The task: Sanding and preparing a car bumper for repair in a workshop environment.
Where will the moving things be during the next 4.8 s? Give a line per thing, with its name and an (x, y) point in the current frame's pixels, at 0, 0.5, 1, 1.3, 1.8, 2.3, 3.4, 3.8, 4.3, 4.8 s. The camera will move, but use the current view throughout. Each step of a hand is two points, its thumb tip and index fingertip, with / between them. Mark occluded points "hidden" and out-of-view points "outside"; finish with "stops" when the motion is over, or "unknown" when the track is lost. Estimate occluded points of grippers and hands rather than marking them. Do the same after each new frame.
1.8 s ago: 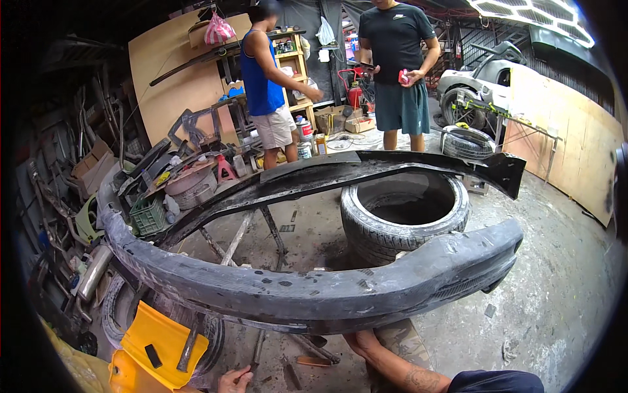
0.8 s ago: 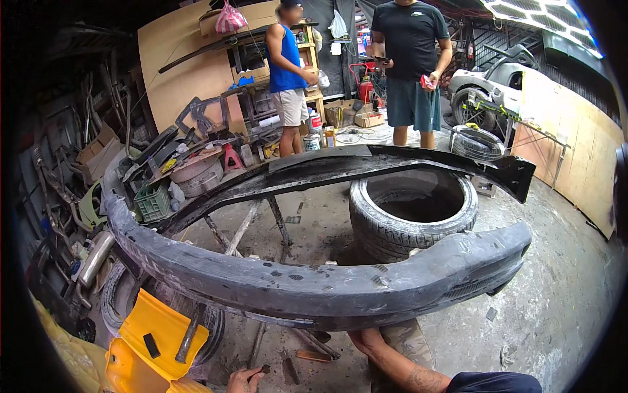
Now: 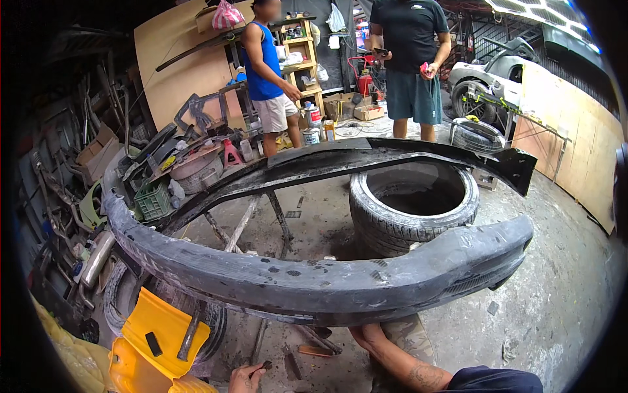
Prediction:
black sandpaper-wrapped sanding block: (265, 366) (259, 366) (255, 362) (252, 359) (251, 357) (251, 356) (255, 354) (255, 354) (248, 356) (193, 347)
left hand: (263, 369)/(260, 364) (258, 367)/(255, 362) (252, 364)/(248, 357) (249, 366)/(245, 359) (251, 363)/(247, 355) (251, 361)/(246, 354) (255, 361)/(251, 351) (255, 360)/(250, 351) (248, 364)/(245, 354) (195, 359)/(190, 347)
right hand: (362, 305)/(352, 295) (352, 309)/(344, 301) (349, 311)/(344, 303) (350, 311)/(345, 303) (359, 306)/(349, 297) (359, 305)/(350, 297) (365, 300)/(352, 289) (367, 297)/(353, 283) (366, 301)/(354, 290) (366, 305)/(357, 296)

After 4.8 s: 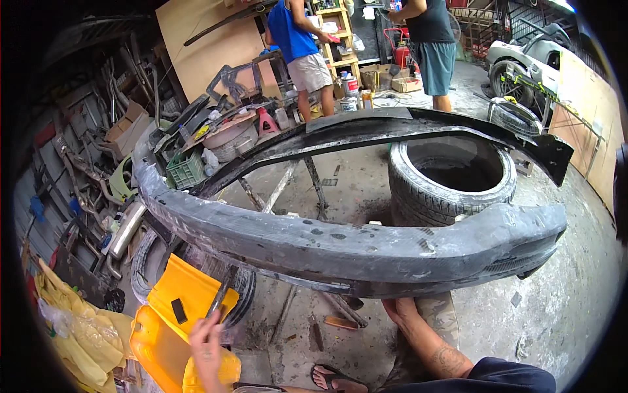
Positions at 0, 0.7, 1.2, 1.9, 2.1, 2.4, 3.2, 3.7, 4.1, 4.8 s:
gray carbon-fiber bumper: (348, 256) (314, 235) (351, 258) (348, 262) (349, 261) (350, 261) (317, 241) (356, 267) stops
black sandpaper-wrapped sanding block: (218, 312) hidden hidden (289, 331) (298, 328) (298, 325) (320, 334) (341, 351) stops
left hand: (219, 325)/(216, 313) (174, 324)/(173, 328) (183, 358)/(183, 360) (284, 334)/(281, 325) (295, 336)/(295, 328) (295, 333)/(296, 323) (311, 334)/(320, 332) (336, 345)/(344, 349) (333, 342)/(340, 345) (331, 344)/(338, 347)
right hand: (398, 278)/(390, 267) (411, 268)/(401, 260) (396, 279)/(387, 269) (391, 282)/(389, 277) unknown

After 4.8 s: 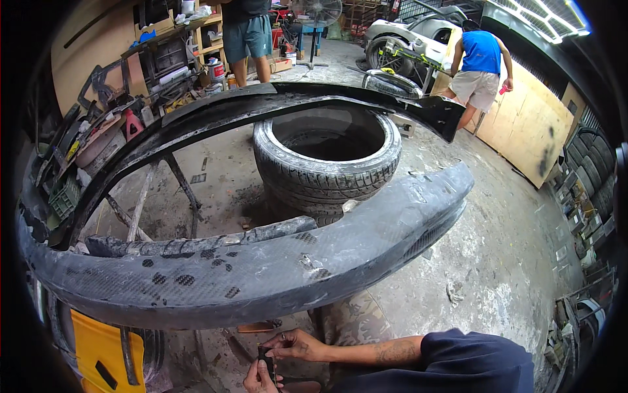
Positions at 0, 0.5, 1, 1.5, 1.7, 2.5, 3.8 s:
left hand: (257, 358)/(266, 358) (256, 359)/(267, 358) (256, 359)/(267, 357) (259, 359)/(270, 356) (261, 359)/(273, 355) (270, 362)/(281, 357) (262, 366)/(252, 359)
right hand: (274, 351)/(263, 344) (272, 346)/(262, 341) (273, 348)/(263, 343) (271, 348)/(262, 343) (272, 348)/(268, 345) (279, 345)/(279, 341) (278, 343)/(274, 333)

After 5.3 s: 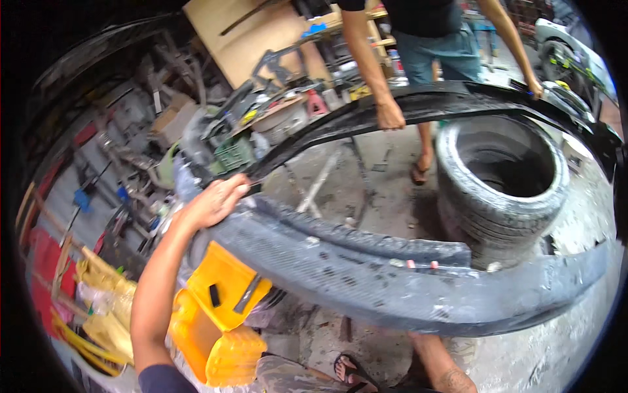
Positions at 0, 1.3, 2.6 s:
gray carbon-fiber bumper: (373, 293) (374, 289) (360, 265)
black sandpaper-wrapped sanding block: (252, 189) (238, 194) (230, 287)
left hand: (244, 186)/(245, 184) (228, 192)/(226, 191) (228, 295)/(226, 283)

